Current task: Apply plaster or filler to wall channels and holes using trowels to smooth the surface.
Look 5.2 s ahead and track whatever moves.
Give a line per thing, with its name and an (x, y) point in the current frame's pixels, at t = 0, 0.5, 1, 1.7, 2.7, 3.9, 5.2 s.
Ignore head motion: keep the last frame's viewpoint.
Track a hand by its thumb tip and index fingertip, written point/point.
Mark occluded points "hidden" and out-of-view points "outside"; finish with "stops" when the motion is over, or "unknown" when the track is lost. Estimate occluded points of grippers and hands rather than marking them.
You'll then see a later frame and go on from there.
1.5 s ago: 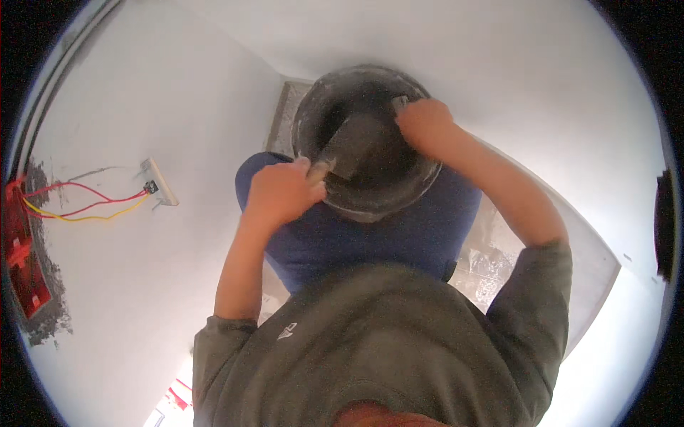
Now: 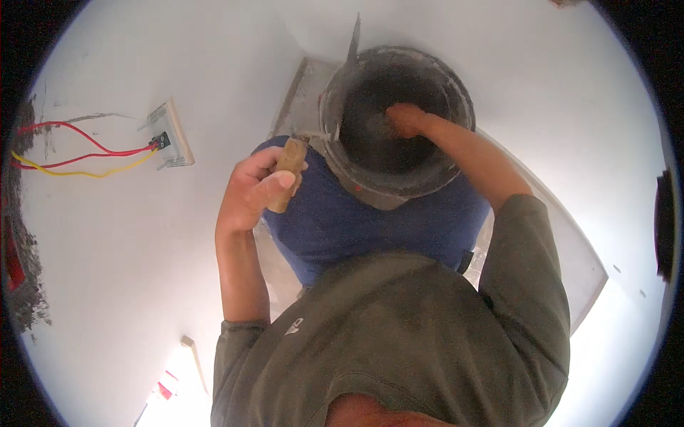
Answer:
trowel with light wooden handle: (333, 115) (313, 92) (328, 84) (418, 88) (413, 18) outside outside
trowel with mortar-stained grey handle: (378, 125) (382, 127) (434, 104) (426, 96) (510, 118) (594, 83) (591, 38)
left hand: (291, 174)/(299, 166) (299, 181)/(316, 151) (336, 126)/(340, 141) (417, 134)/(425, 157) (420, 86)/(446, 101) (554, 50)/(537, 42) (551, 53)/(533, 38)
right hand: (384, 135)/(392, 125) (403, 134)/(409, 125) (478, 165)/(473, 152) (424, 150)/(441, 134) (524, 184)/(499, 163) (597, 144)/(613, 128) (597, 106)/(611, 88)

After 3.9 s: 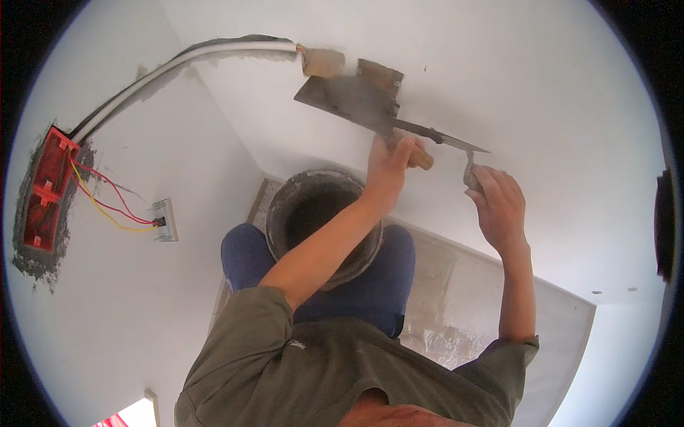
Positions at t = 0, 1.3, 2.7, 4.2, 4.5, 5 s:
trowel with light wooden handle: (358, 110) (359, 109) (356, 113) (347, 112) (340, 110) (333, 101)
trowel with mortar-stained grey handle: (449, 142) (425, 106) (437, 84) (426, 90) (428, 92) (402, 122)
left hand: (410, 135)/(405, 134) (408, 139)/(403, 132) (408, 139)/(406, 133) (399, 135)/(407, 132) (391, 129)/(400, 127) (384, 122)/(385, 118)
right hand: (469, 191)/(476, 167) (446, 160)/(452, 136) (458, 144)/(471, 122) (456, 153)/(466, 133) (455, 156)/(465, 135) (428, 167)/(431, 143)

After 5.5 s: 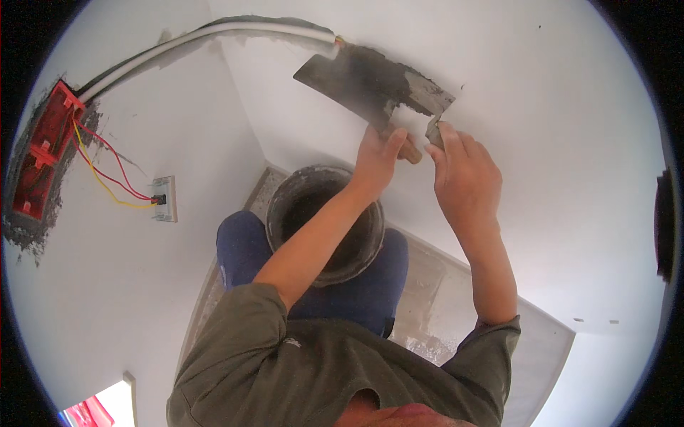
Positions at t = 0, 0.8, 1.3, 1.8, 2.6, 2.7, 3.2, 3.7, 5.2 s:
trowel with light wooden handle: (353, 96) (354, 94) (355, 97) (352, 97) (351, 96) (352, 95) (354, 103) (353, 112) (284, 187)
trowel with mortar-stained grey handle: (411, 91) (404, 85) (422, 82) (412, 84) (432, 90) (443, 87) (447, 106) (451, 124) (360, 236)
left hand: (402, 128)/(397, 122) (401, 129)/(396, 122) (403, 129)/(398, 122) (402, 129)/(398, 123) (401, 129)/(397, 123) (400, 130)/(396, 124) (399, 136)/(401, 133) (396, 140)/(401, 140) (311, 226)/(315, 229)
right hand: (435, 150)/(444, 127) (426, 145)/(434, 118) (434, 159)/(448, 127) (434, 152)/(442, 122) (458, 158)/(463, 128) (467, 159)/(474, 131) unknown

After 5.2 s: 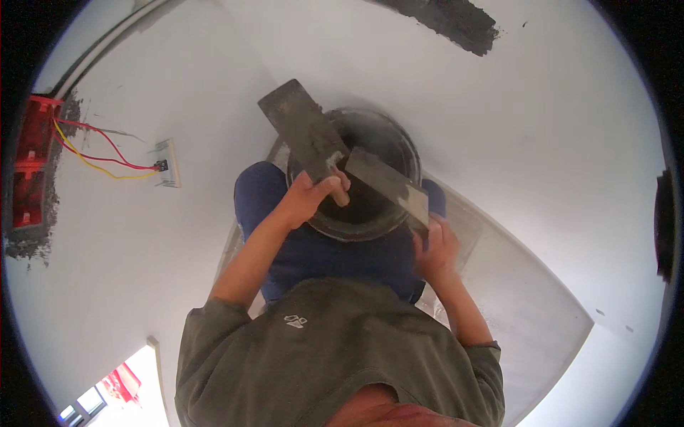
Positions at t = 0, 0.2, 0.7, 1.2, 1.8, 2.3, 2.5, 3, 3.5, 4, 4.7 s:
trowel with light wooden handle: (307, 136) (292, 126) (298, 126) (337, 158) (329, 145) (345, 163) (337, 163) (332, 150) (341, 147) (308, 117) (311, 125)
trowel with mortar-stained grey handle: (395, 192) (393, 191) (386, 185) (392, 183) (416, 164) (367, 183) (366, 181) (420, 161) (382, 173) (402, 186) (389, 178)
left hand: (338, 180)/(343, 182) (332, 167)/(334, 172) (336, 173)/(334, 165) (324, 182)/(320, 161) (316, 185)/(326, 188) (336, 208)/(334, 208) (332, 211)/(331, 209) (327, 186)/(308, 200) (343, 191)/(336, 200) (324, 162)/(327, 165) (320, 163)/(325, 149)
right hand: (412, 231)/(422, 220) (410, 229)/(421, 219) (403, 226)/(415, 216) (408, 222)/(419, 210) (417, 219)/(432, 202) (413, 226)/(398, 223) (407, 222)/(396, 223) (420, 227)/(427, 208) (377, 217)/(391, 206) (407, 235)/(418, 220) (407, 222)/(417, 207)

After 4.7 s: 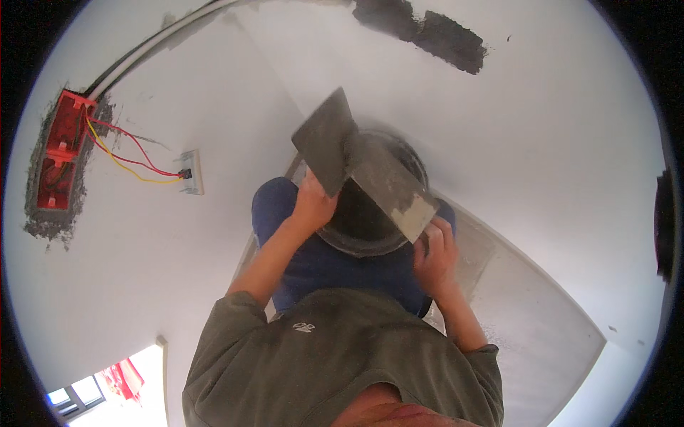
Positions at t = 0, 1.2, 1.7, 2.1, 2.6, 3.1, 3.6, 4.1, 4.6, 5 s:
trowel with light wooden handle: (326, 144) (316, 123) (379, 78) (386, 71) (397, 68) stops
trowel with mortar-stained grey handle: (398, 195) (421, 73) (440, 75) (466, 83) (457, 16) (456, 3) (438, 43) (433, 23) (451, 15) (432, 18)
left hand: (334, 180)/(338, 167) (352, 156)/(361, 160) (420, 132)/(412, 114) (439, 121)/(427, 102) (451, 120)/(437, 95) stops
right hand: (415, 237)/(424, 223) (432, 135)/(439, 114) (459, 139)/(458, 126) (487, 159)/(494, 139) (521, 68)/(518, 42) (520, 73)/(525, 48) (472, 105)/(473, 75) (477, 88)/(482, 61) (504, 91)/(506, 69) (464, 94)/(473, 64)

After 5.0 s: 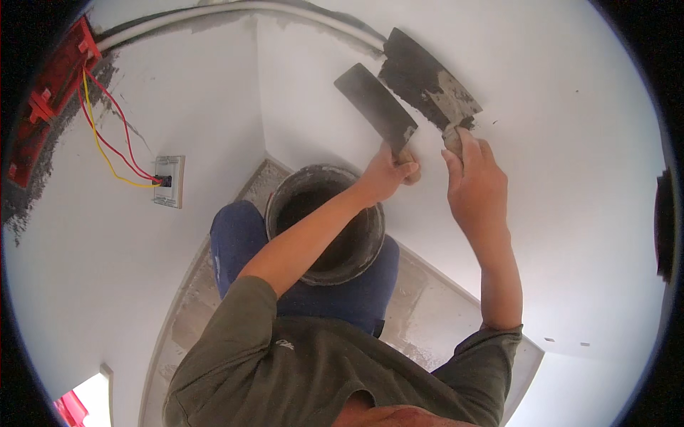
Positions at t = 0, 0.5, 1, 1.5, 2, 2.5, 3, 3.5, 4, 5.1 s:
trowel with light wooden handle: (379, 112) (379, 113) (379, 112) (378, 113) (376, 114) (376, 113) (346, 117) (258, 176) (268, 184) (306, 182)
trowel with mortar-stained grey handle: (440, 89) (445, 90) (467, 99) (453, 107) (450, 111) (476, 122) (427, 129) (377, 110) (362, 139) (436, 137)
left hand: (415, 164)/(406, 141) (414, 166)/(404, 140) (412, 165)/(403, 142) (413, 163)/(405, 142) (414, 163)/(407, 145) (414, 164)/(405, 144) (375, 174)/(377, 165) (302, 229)/(299, 207) (307, 239)/(307, 215) (333, 243)/(336, 221)
right hand: (448, 153)/(460, 131) (451, 161)/(464, 139) (471, 171)/(482, 152) (458, 175)/(469, 158) (459, 174)/(468, 157) (478, 190)/(482, 173) (413, 184)/(418, 175) (344, 143)/(348, 144) (341, 177)/(343, 173) (429, 200)/(442, 192)

